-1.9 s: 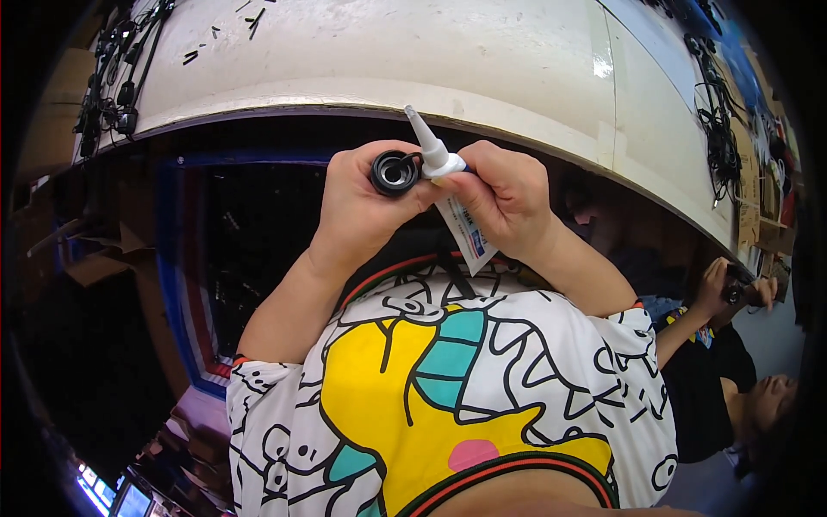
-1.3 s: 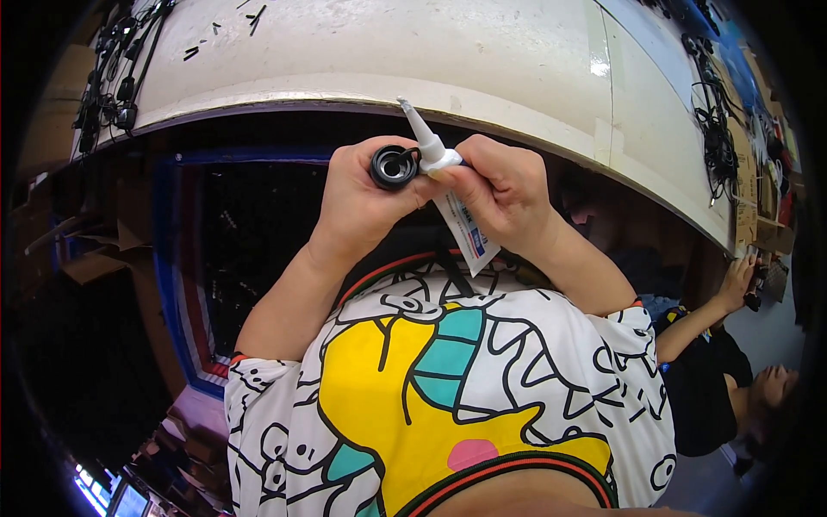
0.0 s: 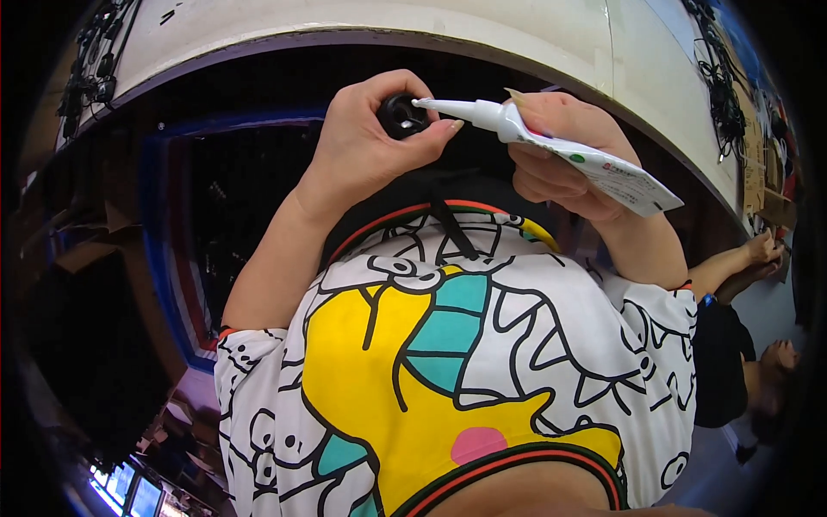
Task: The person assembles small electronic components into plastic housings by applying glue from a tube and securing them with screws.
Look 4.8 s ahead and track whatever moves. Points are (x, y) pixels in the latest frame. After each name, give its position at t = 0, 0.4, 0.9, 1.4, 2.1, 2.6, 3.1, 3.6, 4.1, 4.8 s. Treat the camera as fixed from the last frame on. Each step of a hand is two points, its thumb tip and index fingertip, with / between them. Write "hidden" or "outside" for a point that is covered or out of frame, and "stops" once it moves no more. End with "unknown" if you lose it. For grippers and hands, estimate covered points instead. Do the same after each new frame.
black cylindrical lamp housing: (402, 115) (399, 116) (394, 110) (401, 78) outside outside outside (298, 4) (314, 17) (309, 41)
white glue tube: (575, 155) (563, 159) (529, 166) (618, 36) (658, 10) stops
LED chip on black wire: hidden hidden hidden (493, 65) outside outside outside (298, 3) (317, 11) hidden
clear round lens: hidden hidden hidden outside outside outside outside outside outside (310, 38)
left hand: (456, 133)/(436, 127) (444, 137)/(433, 122) (437, 131)/(431, 111) (418, 110)/(427, 66) (344, 10)/outside outside (393, 29)/outside (308, 27)/outside (321, 47)/(336, 19) (326, 68)/(341, 30)
right hand: (524, 89)/(531, 141) (508, 90)/(500, 139) (467, 109)/(452, 132) (621, 5)/(599, 17) (399, 173)/(373, 122) (401, 140)/(393, 132) (412, 160)/(406, 158) outside outside outside

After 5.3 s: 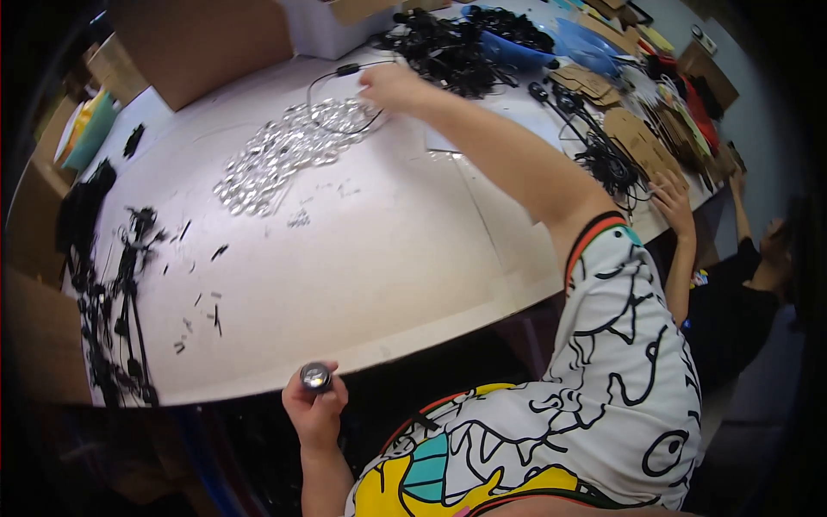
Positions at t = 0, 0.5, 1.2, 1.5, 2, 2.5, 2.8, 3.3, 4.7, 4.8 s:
black cylindrical lamp housing: (315, 377) (308, 401) (301, 412) (296, 398) (295, 357) (301, 389) (303, 389) (328, 408) (377, 387) (379, 397)
clear round lens: (315, 376) (307, 402) (298, 415) (295, 398) (293, 351) (301, 388) (303, 389) (334, 408) (377, 385) (377, 394)
handful of black plastic rings: hidden hidden hidden hidden hidden hidden outside (341, 203) (407, 294) (407, 294)
left hand: (337, 390)/(333, 366) (337, 405)/(335, 383) (319, 424)/(307, 399) (316, 413)/(308, 386) (311, 373)/(311, 350) (321, 394)/(308, 377) (320, 398)/(313, 380) (336, 416)/(333, 390) (401, 401)/(396, 370) (388, 416)/(393, 374)
right hand: (365, 96)/(364, 88) (505, 13)/(513, 6) (479, 46)/(483, 23) (534, 58)/(529, 39) (347, 110)/(331, 102) (507, 32)/(506, 20) outside (385, 202)/(368, 187) (404, 287)/(407, 290) (399, 283)/(401, 285)

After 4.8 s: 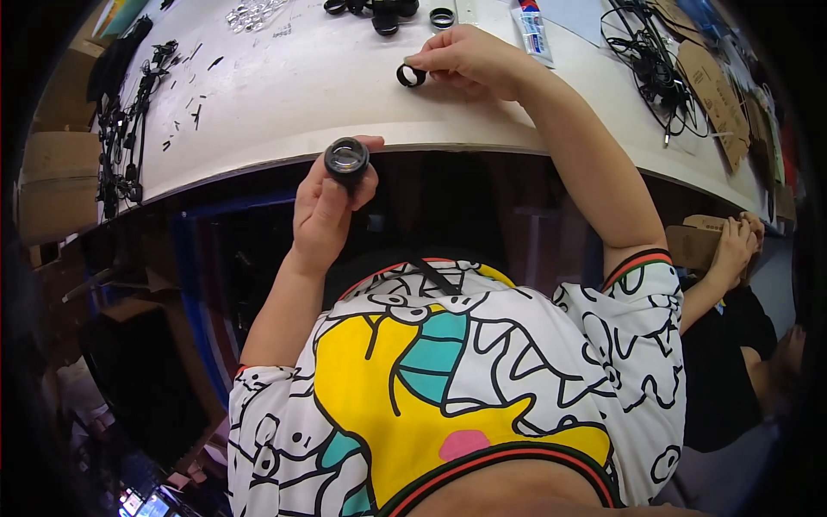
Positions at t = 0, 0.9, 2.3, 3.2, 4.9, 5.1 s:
black cylindrical lamp housing: (346, 160) (383, 182) (420, 176) (405, 181) (413, 175) (412, 175)
black plastic retaining ring: (411, 75) (389, 178) (425, 173) (393, 186) (411, 174) (412, 171)
left hand: (349, 181)/(374, 144) (381, 213)/(397, 183) (416, 199)/(428, 174) (400, 206)/(413, 183) (410, 197)/(423, 172) (408, 197)/(421, 174)
right hand: (411, 65)/(416, 75) (408, 200)/(381, 156) (446, 187)/(415, 155) (399, 208)/(399, 162) (426, 192)/(403, 154) (423, 191)/(410, 151)

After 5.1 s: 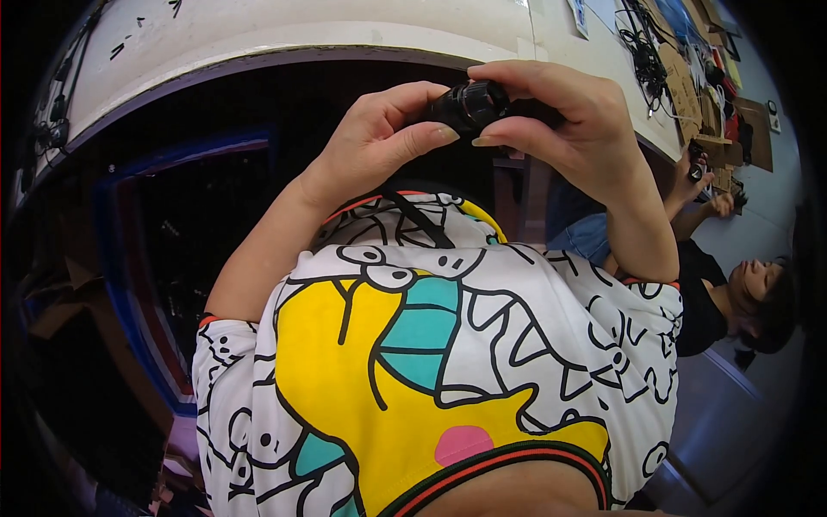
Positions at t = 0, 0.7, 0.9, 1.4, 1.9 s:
black plastic retaining ring: (483, 103) (476, 110) (477, 116) (479, 115) (479, 123)
left hand: (454, 136)/(464, 112) (456, 142)/(466, 120) (456, 145)/(467, 123) (459, 148)/(468, 126) (454, 156)/(467, 131)
right hand: (493, 133)/(487, 79) (492, 137)/(472, 78) (492, 142)/(472, 88) (488, 151)/(486, 97) (492, 155)/(487, 100)

